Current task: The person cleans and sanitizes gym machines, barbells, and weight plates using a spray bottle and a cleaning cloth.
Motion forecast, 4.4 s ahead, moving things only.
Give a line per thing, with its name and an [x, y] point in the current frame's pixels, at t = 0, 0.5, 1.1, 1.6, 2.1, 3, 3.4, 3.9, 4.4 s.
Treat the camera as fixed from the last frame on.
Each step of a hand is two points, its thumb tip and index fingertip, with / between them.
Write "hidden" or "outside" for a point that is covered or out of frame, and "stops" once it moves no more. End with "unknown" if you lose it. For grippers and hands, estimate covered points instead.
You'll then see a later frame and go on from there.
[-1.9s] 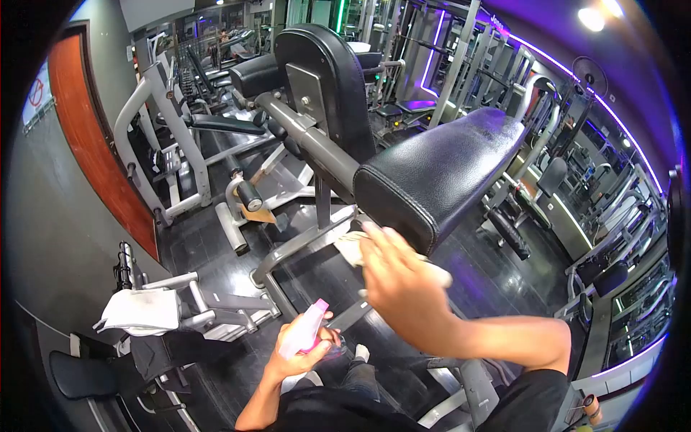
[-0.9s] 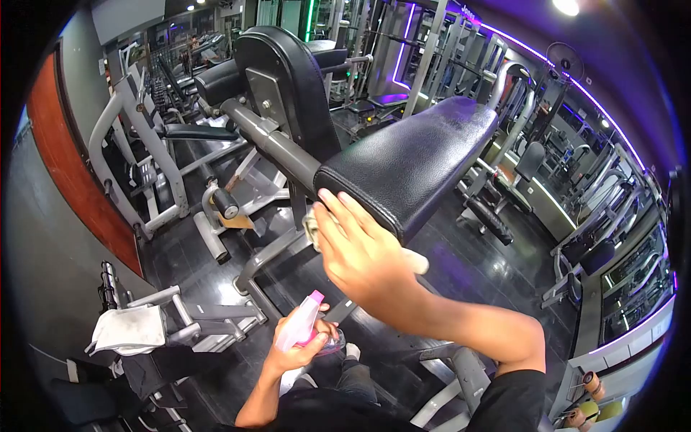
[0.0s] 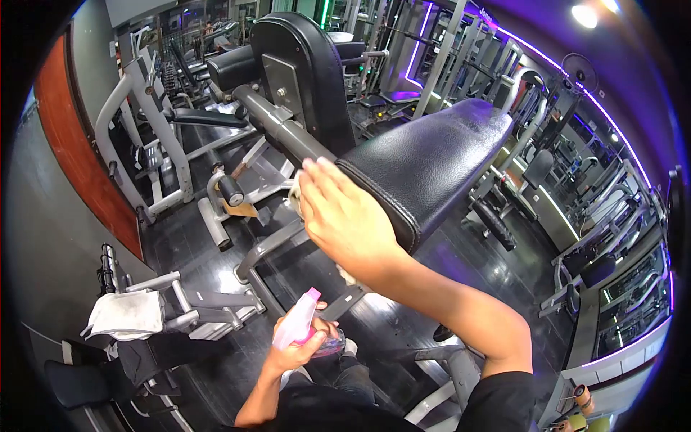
clear spray bottle with pink nozzle: [308, 330] [278, 337] [276, 351] [258, 319] [261, 264] [232, 201] [218, 201] stops
beige cleaning cloth: [324, 221] [352, 274] [334, 258] [323, 256] [332, 254] [316, 151] [324, 171] [274, 123] [320, 149]
left hand: [325, 333]/[323, 304] [295, 339]/[292, 310] [291, 353]/[289, 324] [274, 319]/[267, 292] [278, 267]/[276, 244] [239, 208]/[250, 192] [224, 209]/[234, 192] [225, 207]/[234, 192] [228, 212]/[240, 195]
right hand: [316, 213]/[314, 178] [366, 299]/[355, 268] [350, 280]/[344, 263] [335, 269]/[325, 256] [331, 272]/[333, 266] [333, 151]/[349, 126] [323, 195]/[334, 160] [270, 140]/[271, 122] [313, 180]/[317, 145]

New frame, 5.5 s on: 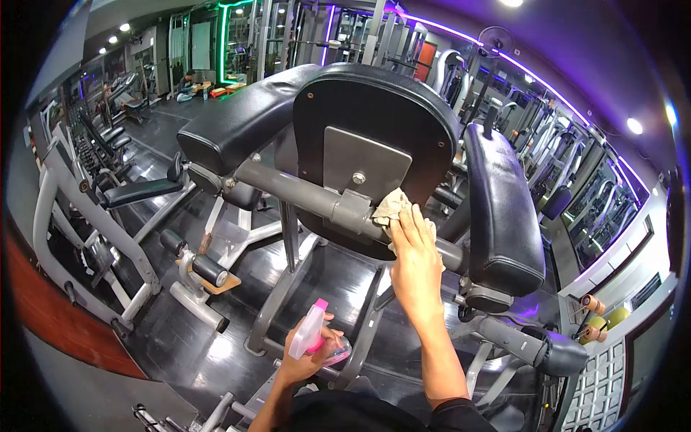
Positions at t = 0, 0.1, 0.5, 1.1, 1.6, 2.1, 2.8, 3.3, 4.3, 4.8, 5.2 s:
clear spray bottle with pink nozzle: [318, 339] [319, 340] [334, 345] [387, 359] [398, 340] [449, 326] [440, 317] [426, 319] [432, 324] [385, 324] [411, 329]
beige cleaning cloth: [396, 214] [397, 220] [368, 307] [399, 326] [372, 313] [361, 157] [265, 106] [282, 135] [276, 199] [325, 219] [312, 200]
left hand: [337, 343]/[332, 329] [337, 346]/[335, 334] [357, 351]/[347, 316] [398, 366]/[390, 336] [412, 350]/[391, 317] [409, 195]/[404, 178] [277, 94]/[275, 84] [289, 140]/[265, 126] [291, 198]/[285, 184] [337, 226]/[338, 213] [315, 183]/[310, 179]
right hand: [408, 252]/[398, 220] [407, 258]/[398, 228] [386, 304]/[363, 281] [414, 349]/[409, 311] [386, 361]/[403, 318] [438, 340]/[443, 310] [428, 328]/[436, 302] [413, 330]/[422, 303] [421, 333]/[431, 311] [371, 334]/[382, 312] [398, 335]/[410, 316]

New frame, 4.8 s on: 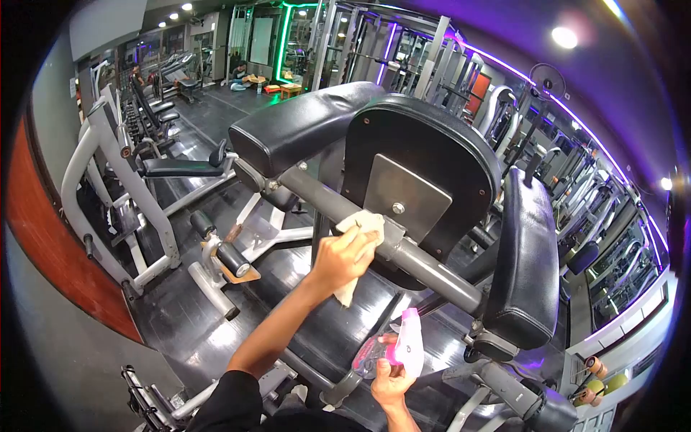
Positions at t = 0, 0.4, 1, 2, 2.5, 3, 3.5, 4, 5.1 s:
clear spray bottle with pink nozzle: [393, 350] [416, 359] [439, 381] [434, 386] [431, 381] [441, 387] [436, 350] [437, 317] [437, 273]
beige cleaning cloth: [358, 240] [350, 219] [464, 286] [468, 301] [313, 210] [299, 198] [375, 219] [379, 236] [387, 208]
left hand: [368, 249]/[372, 236] [355, 204]/[352, 199] [463, 300]/[472, 284] [479, 314]/[479, 306] [308, 203]/[305, 194] [286, 179]/[283, 176] [395, 210]/[390, 198] [408, 242]/[405, 229] [382, 194]/[367, 177]
right hand: [378, 357]/[393, 338] [403, 363]/[418, 348] [422, 388]/[440, 370] [418, 391]/[437, 374] [416, 384]/[435, 367] [423, 393]/[444, 376] [420, 355]/[436, 338] [422, 313]/[436, 288] [426, 246]/[432, 245]

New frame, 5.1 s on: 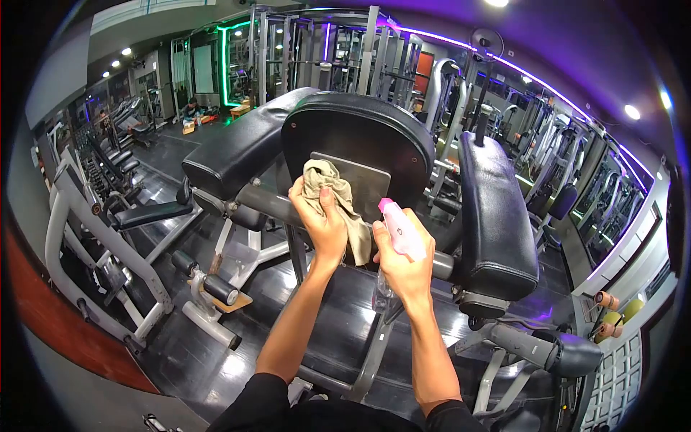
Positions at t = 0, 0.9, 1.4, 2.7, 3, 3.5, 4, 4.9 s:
clear spray bottle with pink nozzle: [395, 248] [434, 310] [423, 326] [457, 371] [487, 372] [513, 369] [520, 362] [524, 339]
beige cleaning cloth: [335, 200] [348, 229] [304, 240] [437, 303] [458, 311] [459, 315] [483, 320] [494, 328]
left hand: [325, 188]/[310, 176] [357, 241]/[353, 230] [309, 244]/[314, 231] [431, 296]/[421, 288] [463, 319]/[468, 312] [460, 318]/[464, 315] [484, 322]/[492, 317] [494, 325]/[504, 325]
right hand: [377, 225]/[384, 223] [427, 285]/[427, 285] [419, 304]/[419, 303] [448, 361]/[449, 359] [483, 363]/[483, 362] [512, 360]/[510, 359] [520, 356]/[515, 354] [523, 334]/[517, 332]

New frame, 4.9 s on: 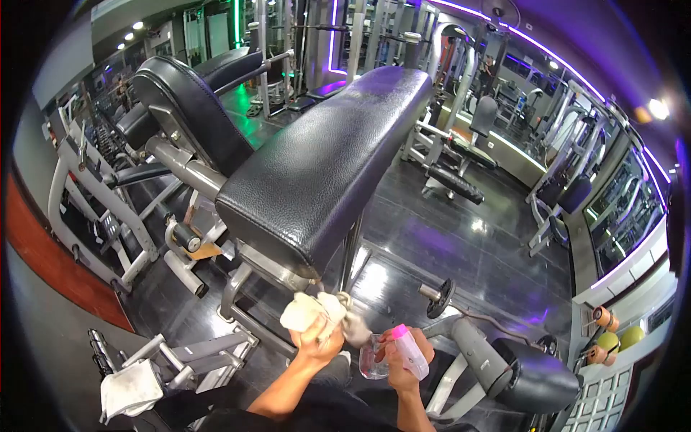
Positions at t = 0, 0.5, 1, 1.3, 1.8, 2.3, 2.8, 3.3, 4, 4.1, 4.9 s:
clear spray bottle with pink nozzle: [393, 354] [406, 294] [406, 264] [410, 245] [420, 238] [440, 226] [447, 205] [441, 203] [425, 212] [428, 211] [402, 240]
beige cleaning cloth: [318, 314] [331, 296] [323, 290] [323, 278] [342, 261] [353, 213] [389, 175] [406, 183] [397, 187] [406, 175] [370, 176]
left hand: [336, 312]/[323, 315] [337, 305]/[334, 296] [354, 285]/[341, 277] [355, 276]/[338, 263] [348, 261]/[332, 257] [370, 206]/[363, 189] [417, 201]/[406, 180] [445, 211]/[420, 186] [434, 215]/[418, 182] [437, 211]/[414, 175] [412, 242]/[405, 222]
right hand: [388, 346]/[390, 338] [396, 287]/[391, 284] [394, 259]/[388, 257] [400, 242]/[393, 241] [410, 236]/[406, 236] [433, 222]/[425, 224] [439, 196]/[435, 194] [428, 214]/[423, 180] [405, 197]/[393, 176] [407, 170]/[404, 155] [361, 189]/[360, 179]

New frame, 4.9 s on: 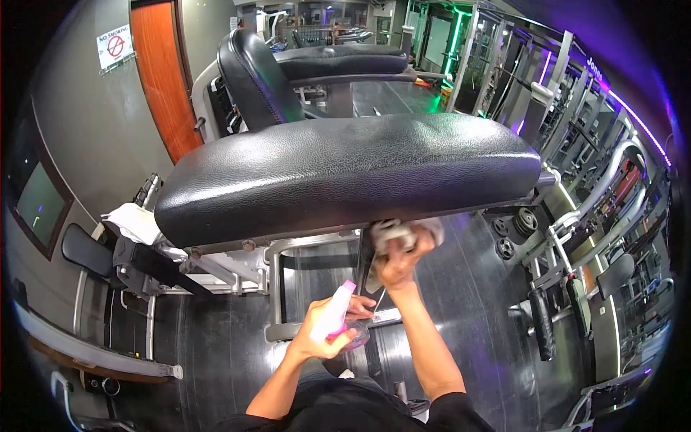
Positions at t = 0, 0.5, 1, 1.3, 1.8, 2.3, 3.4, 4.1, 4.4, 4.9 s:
clear spray bottle with pink nozzle: [340, 321] [333, 322] [323, 325] [324, 328] [312, 323] [299, 315] [306, 316] [366, 326] [401, 318] [426, 289]
beige cleaning cloth: [399, 240] [389, 243] [382, 283] [397, 243] [381, 291] [410, 261] [390, 285] [423, 266] [507, 232] [524, 221]
left hand: [351, 333]/[361, 309] [342, 334]/[353, 313] [332, 338]/[342, 319] [331, 342]/[342, 322] [319, 338]/[331, 321] [304, 330]/[320, 315] [306, 330]/[330, 307] [376, 339]/[390, 312] [416, 328]/[424, 302] [438, 297]/[448, 273]
right hand: [383, 245]/[379, 233] [399, 238]/[406, 219] [374, 289]/[393, 272] [385, 256]/[406, 239] [372, 295]/[382, 289] [377, 264]/[383, 243] [368, 295]/[377, 276] [419, 278]/[425, 262] [456, 225]/[463, 212] [527, 220]/[531, 211]

